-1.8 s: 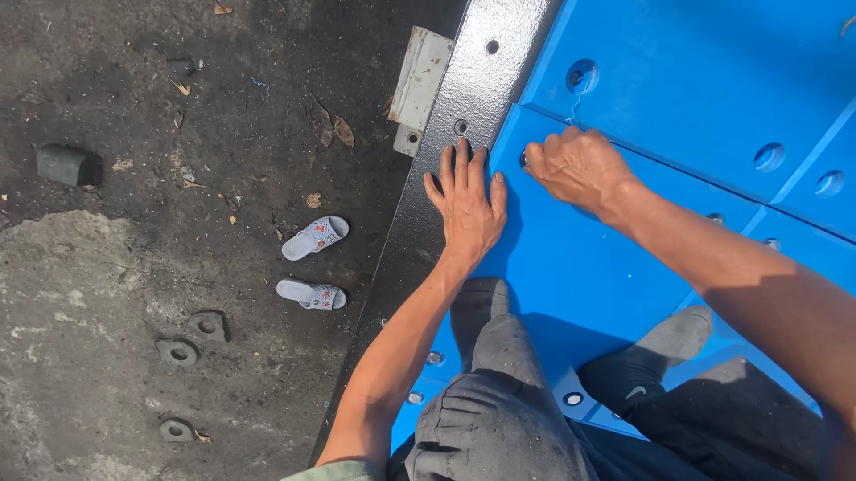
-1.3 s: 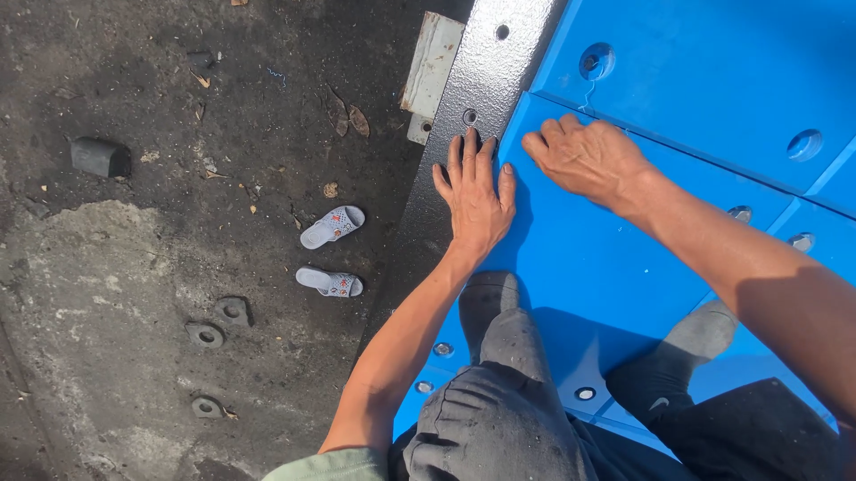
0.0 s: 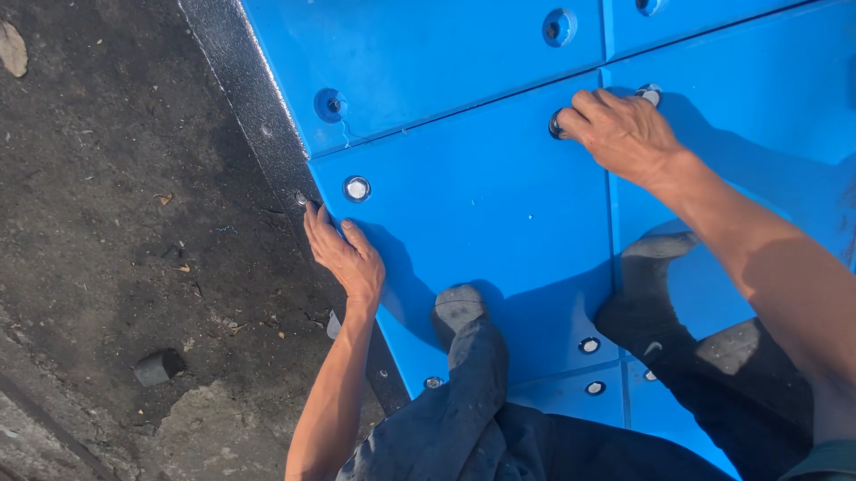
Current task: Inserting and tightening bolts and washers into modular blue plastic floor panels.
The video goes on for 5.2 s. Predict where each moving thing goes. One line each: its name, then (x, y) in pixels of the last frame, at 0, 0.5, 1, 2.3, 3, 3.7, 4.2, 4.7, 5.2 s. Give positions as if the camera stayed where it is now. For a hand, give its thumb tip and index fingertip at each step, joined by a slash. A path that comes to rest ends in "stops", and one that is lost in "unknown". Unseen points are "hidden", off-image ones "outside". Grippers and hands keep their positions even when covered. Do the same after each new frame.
right hand: (568, 132)/(579, 118) (587, 113)/(579, 119) (584, 128)/(557, 118) (586, 119)/(562, 115) (576, 129)/(557, 126) (579, 123)/(570, 115) (561, 127)/(583, 120) (564, 143)/(591, 109) (568, 132)/(589, 112)

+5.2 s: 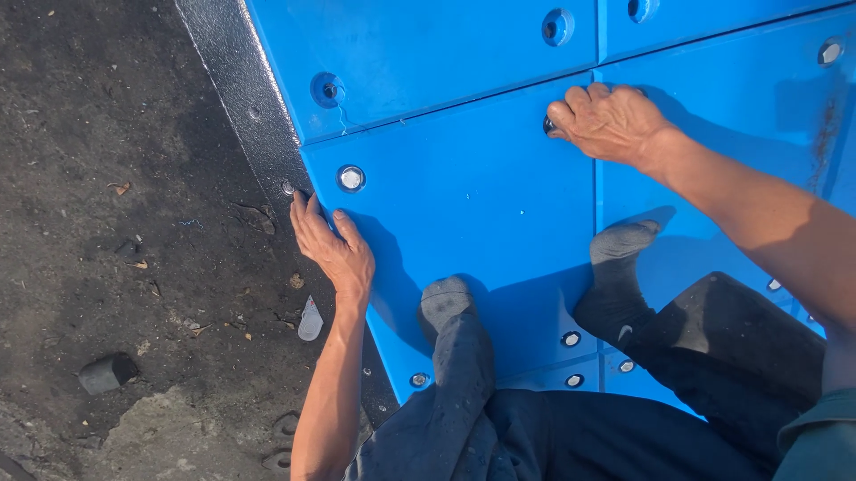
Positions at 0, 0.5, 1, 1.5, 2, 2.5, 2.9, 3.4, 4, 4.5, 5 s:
silver hex bolt: (551, 126) (553, 118) (549, 125) (551, 122) (549, 124) (553, 121) (565, 119) (607, 217) (671, 223) (585, 189) (596, 188)
flat metal washer: hidden hidden hidden hidden hidden hidden (565, 112) (561, 117) (564, 198) (566, 194) (622, 182)
left hand: (339, 212)/(313, 196) (338, 212)/(313, 194) (338, 212)/(313, 195) (398, 215)/(382, 192) (535, 113)/(546, 98) (550, 114)/(557, 97) (545, 117)/(553, 99) (540, 131)/(558, 115) (566, 200)/(549, 189) (571, 194)/(576, 188) (610, 187)/(596, 178)
right hand: (558, 131)/(579, 112) (552, 132)/(580, 116) (557, 135)/(570, 117) (561, 144)/(575, 119) (575, 123)/(570, 112) (572, 123)/(575, 102) (584, 123)/(585, 109) (623, 202)/(625, 203) (708, 225)/(697, 200) (617, 189)/(605, 172) (619, 174)/(606, 162)

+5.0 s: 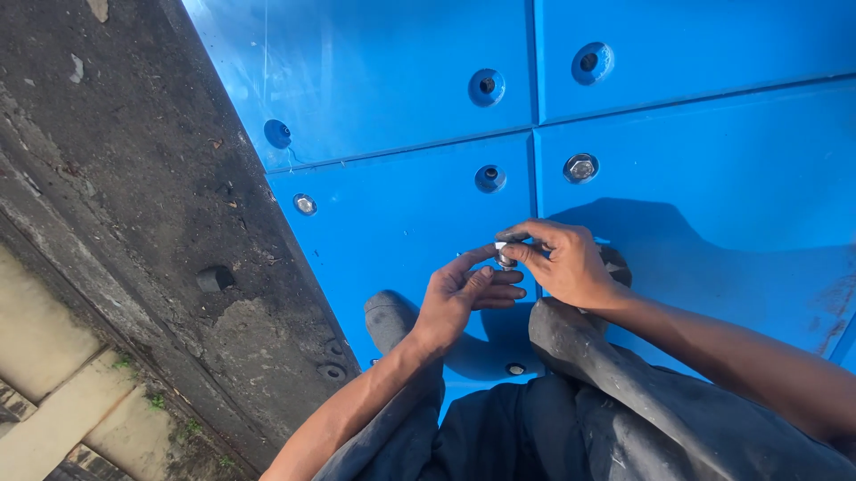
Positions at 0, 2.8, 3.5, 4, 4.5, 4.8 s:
silver hex bolt: (507, 253) (497, 232) stops
handful of metal washers: hidden hidden hidden hidden outside (364, 164)
right hand: (504, 254)/(501, 238) outside outside unknown

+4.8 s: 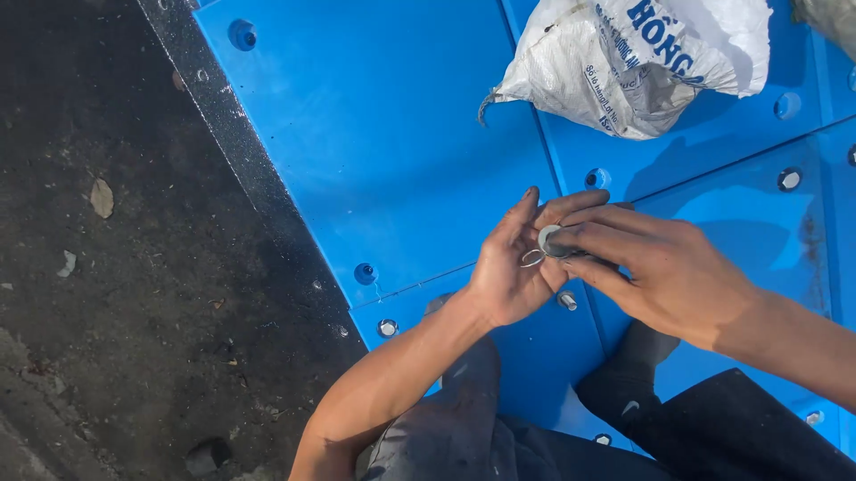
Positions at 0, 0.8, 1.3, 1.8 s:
handful of metal washers: (550, 243) (535, 249) (531, 241) (506, 227)
left hand: (526, 193)/(594, 200) (525, 206)/(576, 171) (529, 216)/(586, 170) (468, 181)/(547, 156)
right hand: (574, 284)/(567, 251) (620, 262)/(617, 232) (632, 241)/(615, 259) (495, 290)/(505, 252)

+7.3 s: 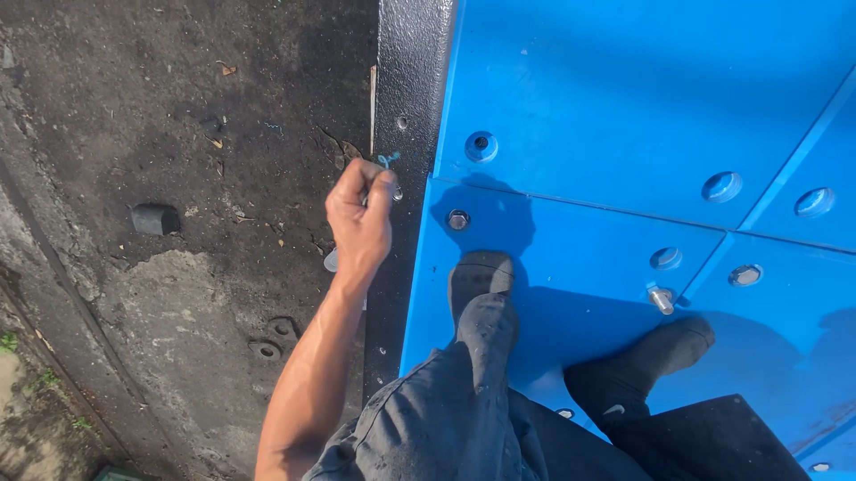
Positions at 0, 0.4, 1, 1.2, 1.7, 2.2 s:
thin blue plastic shaving: (388, 160) (189, 40) stops
blue plastic floor panel: (635, 94) (635, 94) (623, 103) (619, 105) stops
left hand: (387, 174)/(383, 190) (450, 157)/(404, 134) (462, 149)/(435, 147) (461, 145)/(434, 146) stops

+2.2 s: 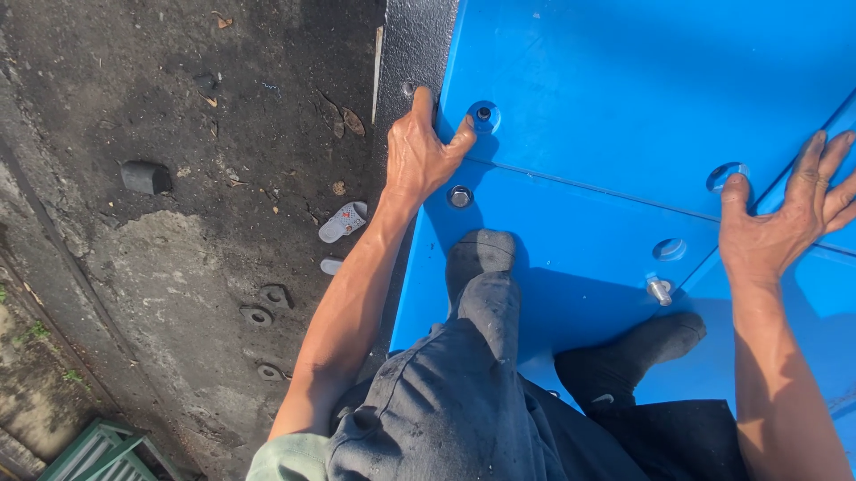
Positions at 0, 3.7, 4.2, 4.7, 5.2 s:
handful of metal washers: hidden (516, 224) (536, 222) (556, 216) (552, 235)
left hand: (470, 119)/(439, 122) (507, 199)/(545, 199) (528, 189)/(576, 200) (526, 168)/(597, 192) (539, 208)/(576, 239)

